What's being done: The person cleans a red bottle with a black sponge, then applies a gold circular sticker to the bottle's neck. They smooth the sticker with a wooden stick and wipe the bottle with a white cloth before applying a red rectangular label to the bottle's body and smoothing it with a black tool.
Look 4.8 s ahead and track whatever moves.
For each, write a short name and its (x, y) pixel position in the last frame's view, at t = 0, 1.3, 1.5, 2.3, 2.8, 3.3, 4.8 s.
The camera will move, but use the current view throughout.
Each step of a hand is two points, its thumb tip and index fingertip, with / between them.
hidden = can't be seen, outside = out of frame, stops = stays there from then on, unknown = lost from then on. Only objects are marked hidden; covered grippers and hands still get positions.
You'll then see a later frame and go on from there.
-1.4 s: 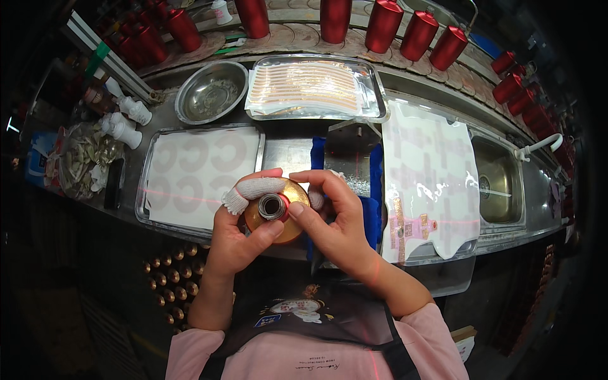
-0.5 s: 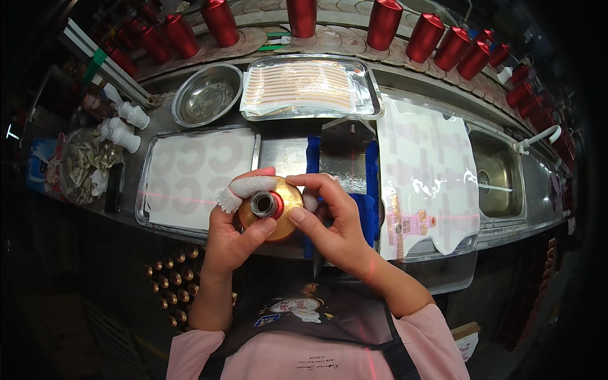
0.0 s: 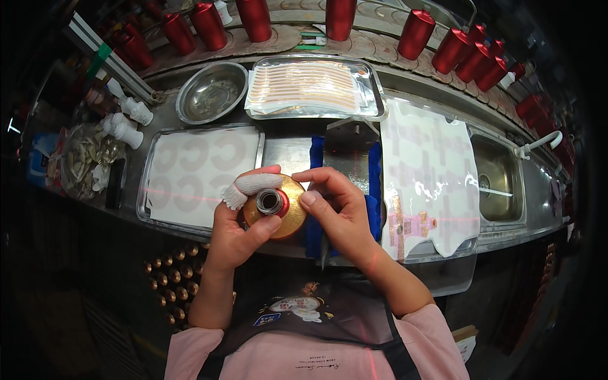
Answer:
red bottle with gold shoulder: (274, 209) (278, 210) (279, 209) (285, 209) (292, 204) (286, 202) (278, 196)
black scraper: (325, 249) (329, 194) (336, 192) (279, 243) (280, 238) (310, 238) (297, 225)
left hand: (277, 220)/(276, 176) (296, 241)/(280, 174) (297, 238)/(281, 171) (303, 234)/(281, 179) (312, 220)/(276, 180) (315, 225)/(266, 174) (306, 230)/(273, 170)
right hand: (298, 202)/(294, 180) (321, 183)/(331, 162) (328, 175)/(334, 154) (297, 248)/(283, 250) (308, 238)/(285, 240) (304, 236)/(295, 234) (295, 229)/(282, 223)

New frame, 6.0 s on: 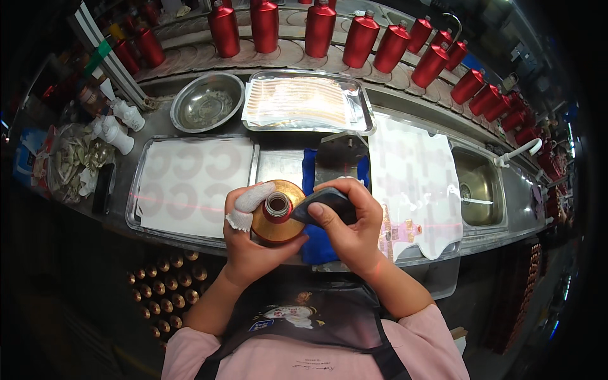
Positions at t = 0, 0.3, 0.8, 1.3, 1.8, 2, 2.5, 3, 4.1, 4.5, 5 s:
red bottle with gold shoulder: (277, 213) (275, 216) (276, 206) (271, 201) (280, 203) (283, 203) (278, 199) (284, 194) (298, 201) (318, 236) (321, 242)
black scraper: (323, 206) (314, 175) (319, 197) (305, 152) (294, 150) (277, 143) (274, 144) (319, 199) (289, 258) (309, 304) (349, 289)
left hand: (303, 238)/(269, 190) (288, 249)/(275, 186) (297, 235)/(267, 180) (279, 243)/(261, 160) (288, 235)/(262, 161) (286, 235)/(254, 154) (285, 231)/(251, 154) (298, 217)/(270, 172) (311, 222)/(265, 186) (332, 255)/(279, 230) (335, 263)/(289, 236)
right hand: (309, 211)/(317, 196) (302, 177)/(308, 163) (305, 201)/(314, 187) (295, 159)/(302, 145) (282, 156)/(282, 140) (264, 155)/(264, 142) (260, 149)/(260, 136) (304, 199)/(307, 191) (292, 240)/(280, 236) (310, 288)/(310, 292) (335, 283)/(343, 276)

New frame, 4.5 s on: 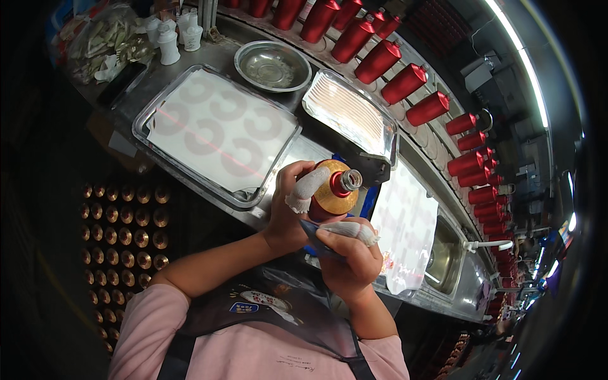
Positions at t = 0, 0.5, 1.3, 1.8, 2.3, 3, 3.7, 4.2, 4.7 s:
red bottle with gold shoulder: (332, 192) (333, 198) (337, 218) (335, 212) (327, 194) (366, 224) (375, 200) stops
black scraper: (320, 238) (353, 240) (366, 175) (366, 238) (335, 244) (361, 251) (376, 255) (382, 249) (380, 251)
left hand: (338, 212)/(316, 165) (334, 222)/(319, 175) (326, 251)/(327, 178) (328, 237)/(333, 205) (320, 220)/(313, 170) (380, 216)/(362, 174) (323, 96)/(304, 75) (298, 73)/(295, 58) (299, 70)/(297, 57)
right hand: (322, 226)/(333, 224) (342, 232)/(355, 226) (351, 179)/(357, 163) (354, 238)/(361, 232) (326, 247)/(330, 244) (329, 270)/(372, 228) (362, 250)/(378, 219) (374, 236)/(389, 209) (378, 233)/(394, 206)

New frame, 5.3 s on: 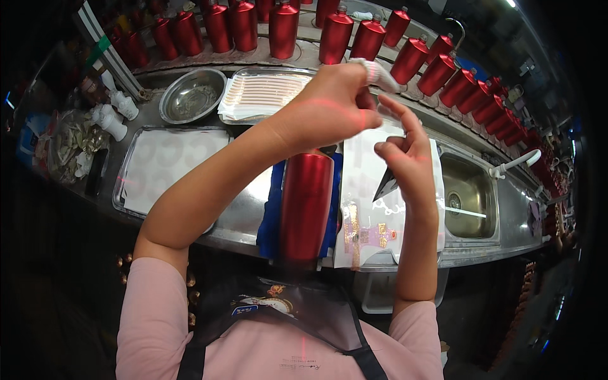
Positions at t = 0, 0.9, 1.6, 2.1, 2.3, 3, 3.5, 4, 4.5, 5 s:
black scraper: (387, 183) (342, 280) (354, 288) (355, 293) (350, 295) stops
thin gold decal strip: hidden (308, 250) (319, 247) (325, 252) (321, 252) stops
left hand: (371, 118)/(383, 89) (285, 244)/(280, 220) (300, 253)/(288, 203) (312, 250)/(280, 193) (304, 249)/(277, 192) (300, 248)/(278, 195) stops
right hand: (382, 151)/(378, 108) (326, 253)/(333, 256) (339, 250)/(345, 254) (345, 253)/(350, 259) (340, 253)/(345, 258) stops

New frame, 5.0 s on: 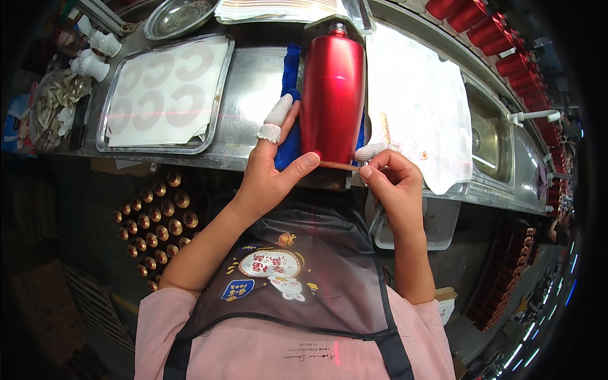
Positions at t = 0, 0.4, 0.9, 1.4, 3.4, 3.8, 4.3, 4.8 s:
left hand: (316, 157)/(288, 98) (317, 181)/(305, 131) (300, 193)/(303, 162) (307, 187)/(323, 163) (293, 186)/(295, 153) (298, 182)/(309, 157) (324, 166)/(344, 143) (295, 182)/(299, 155)

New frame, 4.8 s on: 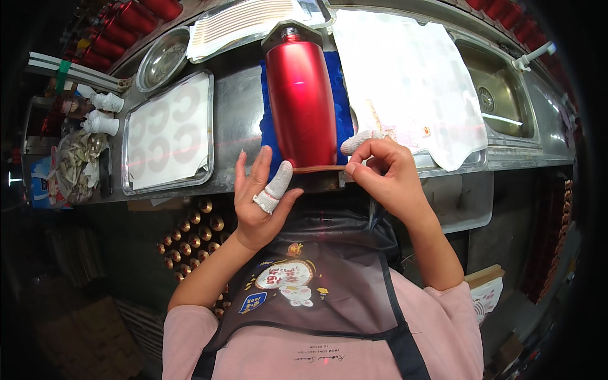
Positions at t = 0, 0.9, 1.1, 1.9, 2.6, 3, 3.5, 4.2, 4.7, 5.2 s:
left hand: (296, 192)/(289, 166) (293, 189)/(281, 157) (294, 191)/(289, 165) (308, 167)/(303, 133) (302, 185)/(312, 165) (312, 171)/(301, 133) (294, 188)/(295, 165) (307, 166)/(313, 139) (294, 189)/(296, 164) (314, 171)/(314, 139)

